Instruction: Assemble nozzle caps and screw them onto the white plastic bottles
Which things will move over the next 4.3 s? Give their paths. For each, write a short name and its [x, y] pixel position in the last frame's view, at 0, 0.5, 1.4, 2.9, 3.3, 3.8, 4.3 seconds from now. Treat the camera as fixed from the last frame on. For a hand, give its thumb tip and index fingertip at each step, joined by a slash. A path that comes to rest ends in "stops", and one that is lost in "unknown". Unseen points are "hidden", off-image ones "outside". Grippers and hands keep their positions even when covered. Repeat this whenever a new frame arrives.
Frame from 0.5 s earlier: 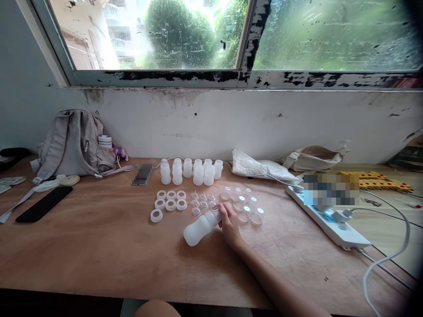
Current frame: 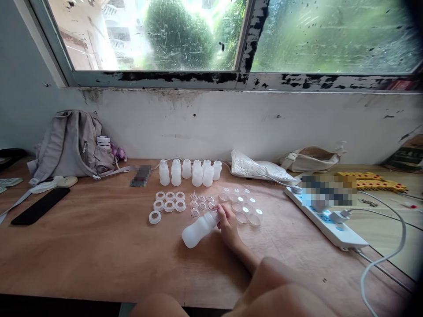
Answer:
white plastic bottle with nozzle and cap: [200, 230] [200, 229] [193, 182] [186, 174] stops
white screw collar ring: [180, 206] [180, 206] [180, 206] [180, 206] [180, 205] [190, 204] [201, 208]
clear silicone nozzle: [194, 213] [194, 213] [194, 213] [194, 213] [196, 213] [210, 207] [206, 209]
right hand: [218, 206]/[214, 213] [218, 206]/[215, 215] [206, 169]/[203, 170] [196, 180]/[194, 179] [200, 214]/[198, 210] [209, 208]/[209, 203] [208, 215]/[205, 206]

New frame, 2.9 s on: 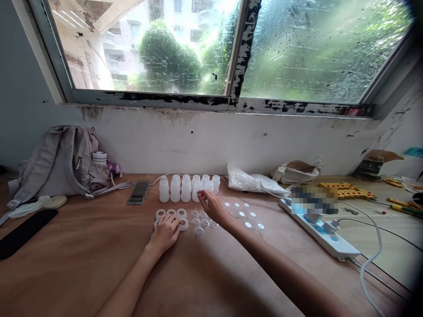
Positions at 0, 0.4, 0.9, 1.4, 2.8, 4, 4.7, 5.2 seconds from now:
white screw collar ring: [182, 224] [183, 223] [194, 222] [207, 226] [205, 234] stops
clear silicone nozzle: [199, 232] [201, 231] [216, 225] [213, 227] [206, 231] stops
left hand: [178, 226]/[182, 225] [184, 224]/[184, 222] [201, 224]/[199, 225] [210, 227]/[209, 219] [205, 230]/[204, 232] stops
right hand: [200, 196]/[197, 195] [204, 232]/[202, 228] [214, 225]/[213, 220] [214, 233]/[211, 223] [208, 230]/[204, 229] [207, 230]/[204, 228] [207, 228]/[202, 226] [206, 228]/[200, 228]

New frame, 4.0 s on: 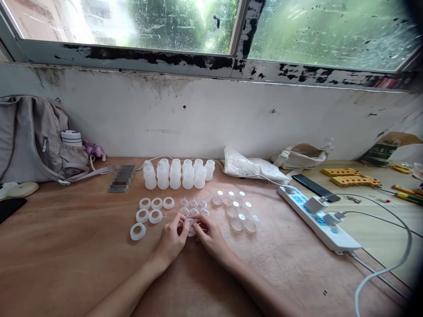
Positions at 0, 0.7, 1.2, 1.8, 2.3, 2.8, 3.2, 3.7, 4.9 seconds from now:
right hand: [193, 225]/[190, 222] [193, 223]/[188, 220] [192, 224]/[186, 222] [192, 225]/[187, 227] [193, 224]/[187, 223] [191, 225]/[190, 229] [191, 225]/[190, 228] [192, 229]/[193, 233] [194, 228]/[194, 228]

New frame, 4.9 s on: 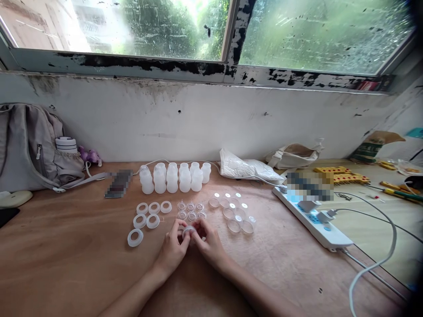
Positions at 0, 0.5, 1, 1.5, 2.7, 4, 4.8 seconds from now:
white plastic bottle: [184, 180] [184, 180] [184, 180] [184, 180] [184, 180] [181, 216] [182, 230]
white screw collar ring: [188, 232] [187, 233] [185, 232] [186, 231] [184, 231] [208, 212] [202, 215]
clear silicone nozzle: [189, 232] [188, 232] [185, 231] [186, 231] [187, 230] [213, 212] [207, 215]
left hand: [190, 231]/[188, 229] [187, 231]/[185, 231] [187, 230]/[186, 229] [185, 228]/[186, 227] [185, 221]/[185, 222] [174, 216]/[177, 213] [182, 237]/[180, 218]
right hand: [192, 231]/[192, 231] [190, 232]/[189, 230] [189, 231]/[186, 228] [192, 227]/[188, 222] [196, 223]/[196, 228] [221, 205]/[219, 215] [211, 211]/[209, 213]

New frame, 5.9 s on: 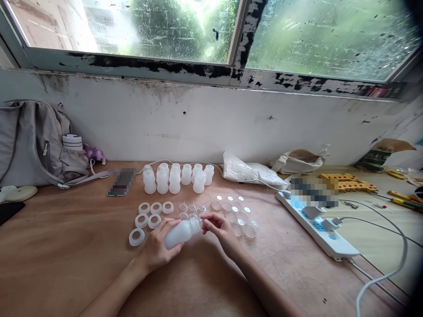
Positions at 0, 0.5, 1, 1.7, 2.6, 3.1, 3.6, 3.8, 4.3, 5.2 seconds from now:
white plastic bottle: [178, 234] [180, 240] [180, 240] [186, 243] [189, 256] [189, 241] [183, 236] [182, 237] [179, 233] [178, 239]
white screw collar ring: [195, 225] [197, 231] [196, 227] [197, 231] [200, 234] [199, 230] [194, 228] [194, 229] [191, 225] [193, 232]
clear plastic dome cap: [236, 230] [236, 230] [236, 230] [236, 230] [236, 230] [236, 230] [236, 230] [232, 230] [210, 215] [204, 228]
left hand: [179, 241]/[182, 222] [180, 249]/[186, 226] [183, 240]/[185, 230] [190, 253]/[189, 230] [194, 265]/[200, 250] [195, 254]/[193, 230] [185, 244]/[184, 223] [185, 244]/[183, 223] [181, 240]/[181, 219] [181, 247]/[183, 225]
right hand: [205, 220]/[202, 218] [204, 220]/[213, 233] [203, 232]/[197, 214] [197, 232]/[196, 225] [192, 229]/[192, 228] [204, 232]/[203, 223] [240, 224]/[231, 224] [229, 223]/[229, 221] [213, 217]/[211, 208] [207, 232]/[204, 220]

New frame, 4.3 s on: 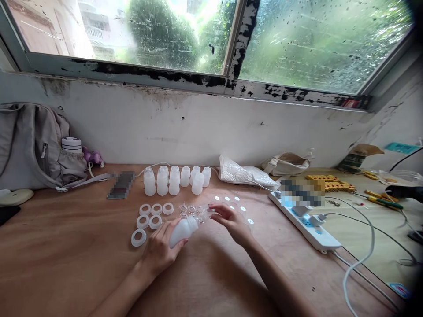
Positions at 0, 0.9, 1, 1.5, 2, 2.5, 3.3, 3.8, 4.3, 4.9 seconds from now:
white plastic bottle: [182, 232] [180, 238] [180, 238] [179, 244] [181, 241] [184, 223] [186, 183] [199, 184] stops
white screw collar ring: [192, 224] [194, 231] [195, 231] [195, 237] [196, 233] [197, 214] [186, 172] [200, 176] stops
clear silicone nozzle: [199, 219] [201, 227] [202, 228] [202, 235] [203, 230] [204, 210] hidden hidden hidden hidden
clear plastic dome cap: [210, 214] [205, 226] [204, 227] [203, 235] [204, 229] [204, 210] [186, 170] [200, 173] stops
left hand: [184, 238]/[182, 219] [184, 245]/[184, 224] [183, 246]/[184, 225] [183, 253]/[184, 229] [186, 249]/[185, 226] [182, 237]/[178, 216] [172, 226]/[174, 215] [169, 225]/[172, 217] [167, 173]/[168, 171] [162, 223]/[160, 214]
right hand: [213, 216]/[211, 208] [208, 229]/[204, 219] [208, 231]/[204, 220] [207, 242]/[207, 232] [208, 235]/[206, 226] [208, 207]/[206, 203] [188, 173]/[186, 169] [192, 176]/[188, 168] [204, 217]/[200, 212] [205, 220]/[203, 216]

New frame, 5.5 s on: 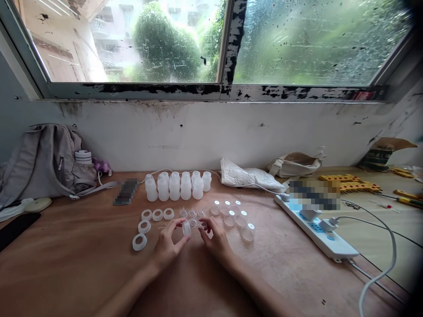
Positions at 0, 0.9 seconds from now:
clear silicone nozzle: [202, 225] [188, 234]

